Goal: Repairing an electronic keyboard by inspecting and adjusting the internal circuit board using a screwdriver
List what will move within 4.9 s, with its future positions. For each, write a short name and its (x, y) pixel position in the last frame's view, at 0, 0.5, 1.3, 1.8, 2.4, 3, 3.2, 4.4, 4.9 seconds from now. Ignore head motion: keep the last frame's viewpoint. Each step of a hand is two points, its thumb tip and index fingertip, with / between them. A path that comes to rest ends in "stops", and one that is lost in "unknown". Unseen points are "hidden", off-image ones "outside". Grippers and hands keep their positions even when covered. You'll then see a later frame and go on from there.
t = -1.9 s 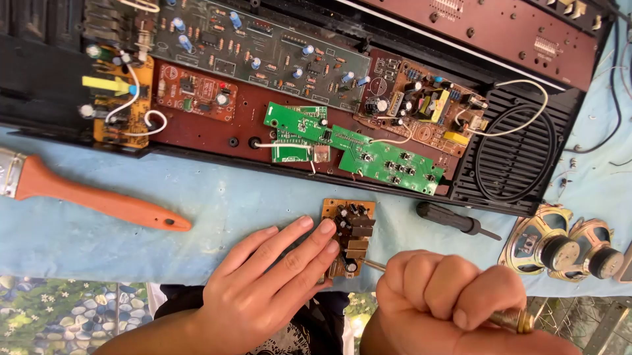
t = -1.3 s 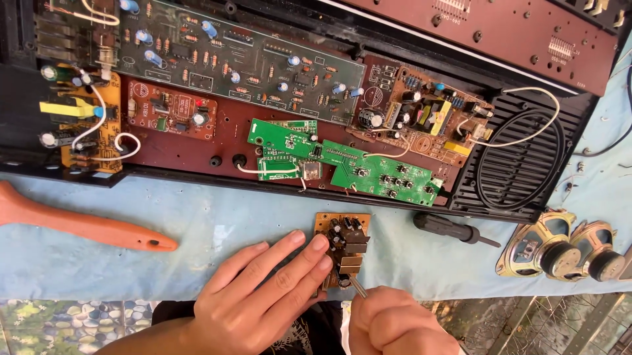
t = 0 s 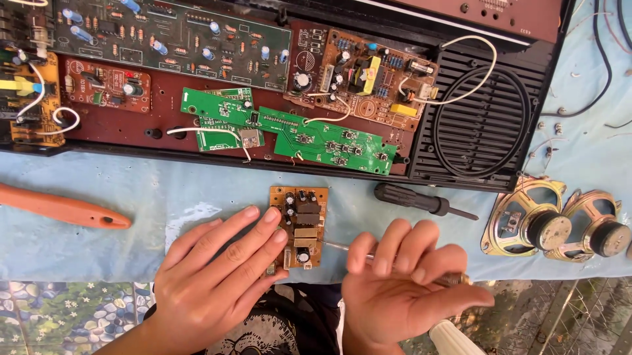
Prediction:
small brown circuit board: (299, 227) (301, 227) (298, 225) (298, 225) (296, 226) (294, 222) (294, 226) (289, 279) (284, 272)
silver metal screwdriver: (380, 260) (349, 259) (339, 257) (376, 264) (341, 251) (352, 247) (351, 255) (324, 289) (347, 285)
left hand: (285, 270)/(285, 234) (286, 268)/(287, 233) (287, 265)/(288, 235) (283, 262)/(287, 231) (281, 262)/(283, 233) (280, 257)/(282, 231) (279, 263)/(281, 234) (308, 315)/(315, 248) (292, 326)/(314, 241)
right hand: (487, 299)/(414, 280) (381, 278)/(361, 257) (356, 280)/(351, 251) (388, 270)/(349, 254) (364, 280)/(348, 248) (362, 254)/(340, 245) (358, 270)/(344, 249) (341, 308)/(338, 294) (328, 293)/(353, 281)

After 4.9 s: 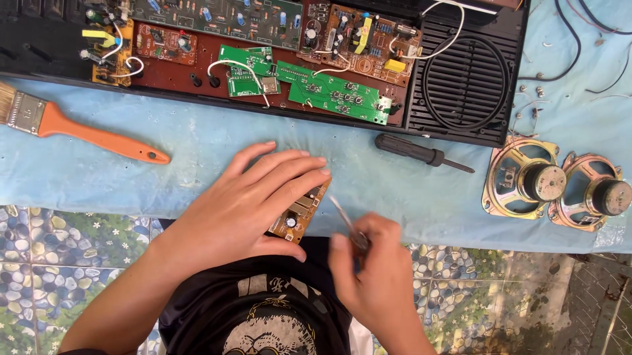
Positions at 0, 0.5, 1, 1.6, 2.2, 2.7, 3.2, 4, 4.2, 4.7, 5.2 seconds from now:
silver metal screwdriver: (355, 235) (327, 223) (323, 220) (312, 261) (313, 260) (297, 255) (297, 259) (307, 250) stops
left hand: (305, 269)/(324, 176) (297, 250)/(325, 177) (290, 247)/(326, 176) (293, 254)/(326, 177) (289, 252)/(326, 180) (289, 248)/(324, 182) (299, 245)/(325, 182) (309, 227)/(326, 181) (309, 227)/(325, 181) (307, 213)/(326, 179) (307, 228)/(324, 182)
right hand: (337, 242)/(360, 232) (306, 219)/(333, 215) (306, 220)/(329, 216) (317, 229)/(304, 217) (320, 230)/(302, 216) (304, 221)/(310, 223) (302, 220)/(316, 233) (304, 215)/(309, 227) (304, 216)/(311, 225) (305, 215)/(313, 228) (303, 217)/(310, 224)

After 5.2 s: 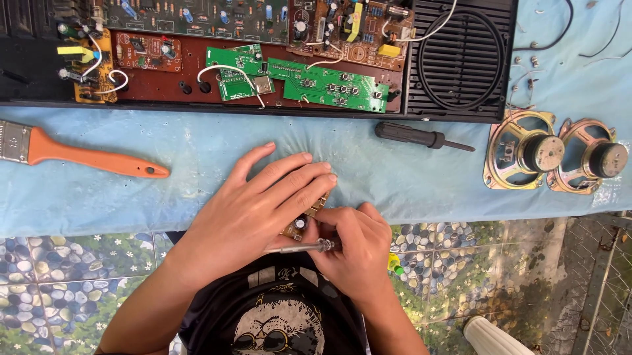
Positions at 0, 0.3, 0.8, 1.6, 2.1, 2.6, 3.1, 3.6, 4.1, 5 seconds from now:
silver metal screwdriver: (318, 246) (341, 246) (358, 243) (326, 229) (327, 229) (323, 251) (317, 246) (331, 251) (333, 237) (324, 236)
left hand: (315, 225)/(328, 179) (310, 253)/(332, 175) (321, 260)/(333, 176) (315, 256)/(332, 178) (320, 256)/(335, 176) (320, 256)/(331, 177) (317, 257)/(332, 175) (317, 259)/(331, 174) (321, 260)/(334, 175) (321, 247)/(331, 174)
right hand: (311, 215)/(318, 222) (354, 258)/(347, 235) (357, 240)/(336, 222) (333, 243)/(330, 230) (332, 238)/(335, 224) (320, 262)/(326, 252) (319, 260)/(320, 253) (329, 258)/(329, 252) (347, 251)/(344, 249) (333, 249)/(333, 243)

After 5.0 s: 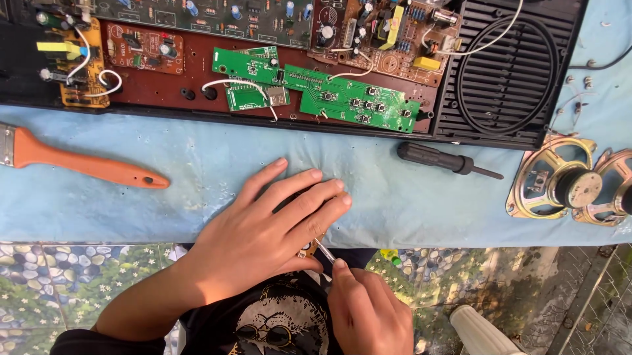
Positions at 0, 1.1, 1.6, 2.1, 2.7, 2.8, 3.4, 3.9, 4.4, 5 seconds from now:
silver metal screwdriver: (330, 256) (322, 259) (338, 257) (331, 250) (321, 254) (320, 254) (336, 268) (325, 259) (320, 255) (326, 257)
right hand: (339, 271)/(340, 266) (328, 273)/(325, 269) (350, 271)/(347, 259) (348, 260)/(343, 254) (323, 268)/(325, 257) (322, 267)/(323, 254) (342, 264)/(336, 260) (321, 266)/(326, 269) (320, 264)/(324, 256) (341, 262)/(334, 259)

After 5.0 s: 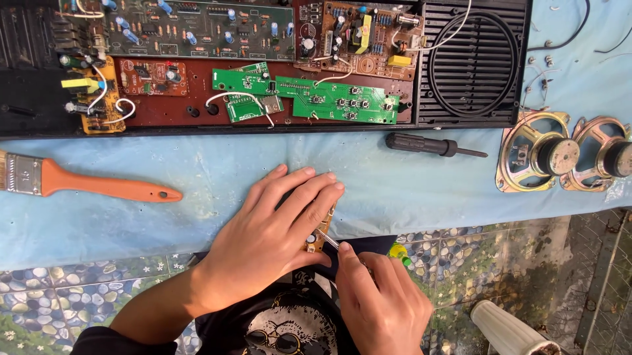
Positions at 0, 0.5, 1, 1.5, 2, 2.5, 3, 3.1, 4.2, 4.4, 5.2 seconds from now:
right hand: (350, 248)/(343, 246) (331, 250)/(337, 243) (347, 249)/(348, 246) (351, 253)/(355, 255) (347, 246)/(344, 244) (335, 252)/(341, 247) (349, 256)/(352, 252) (352, 253)/(354, 249) (339, 248)/(343, 244) (340, 248)/(341, 247) (350, 248)/(351, 244)

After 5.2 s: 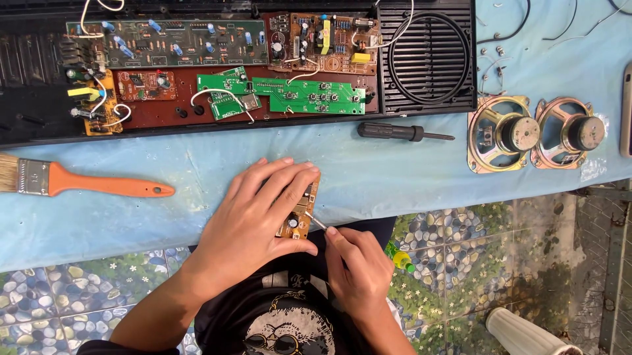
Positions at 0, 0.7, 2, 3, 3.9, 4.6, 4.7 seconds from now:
small brown circuit board: (299, 211) (299, 211) (295, 236) hidden (261, 189) (254, 195) (254, 201)
silver metal screwdriver: (323, 227) (310, 243) (303, 261) (442, 190) (313, 221) (391, 180) (377, 181)
left hand: (321, 255)/(314, 172) (320, 256)/(315, 172) (300, 261)/(328, 180) (287, 185)/(289, 169) (294, 249)/(278, 154) (288, 234)/(254, 147) (294, 244)/(253, 152)
right hand: (332, 235)/(331, 230) (303, 244)/(306, 216) (300, 249)/(293, 224) (422, 184)/(423, 175) (302, 230)/(294, 207) (411, 181)/(410, 162) (377, 198)/(382, 188)

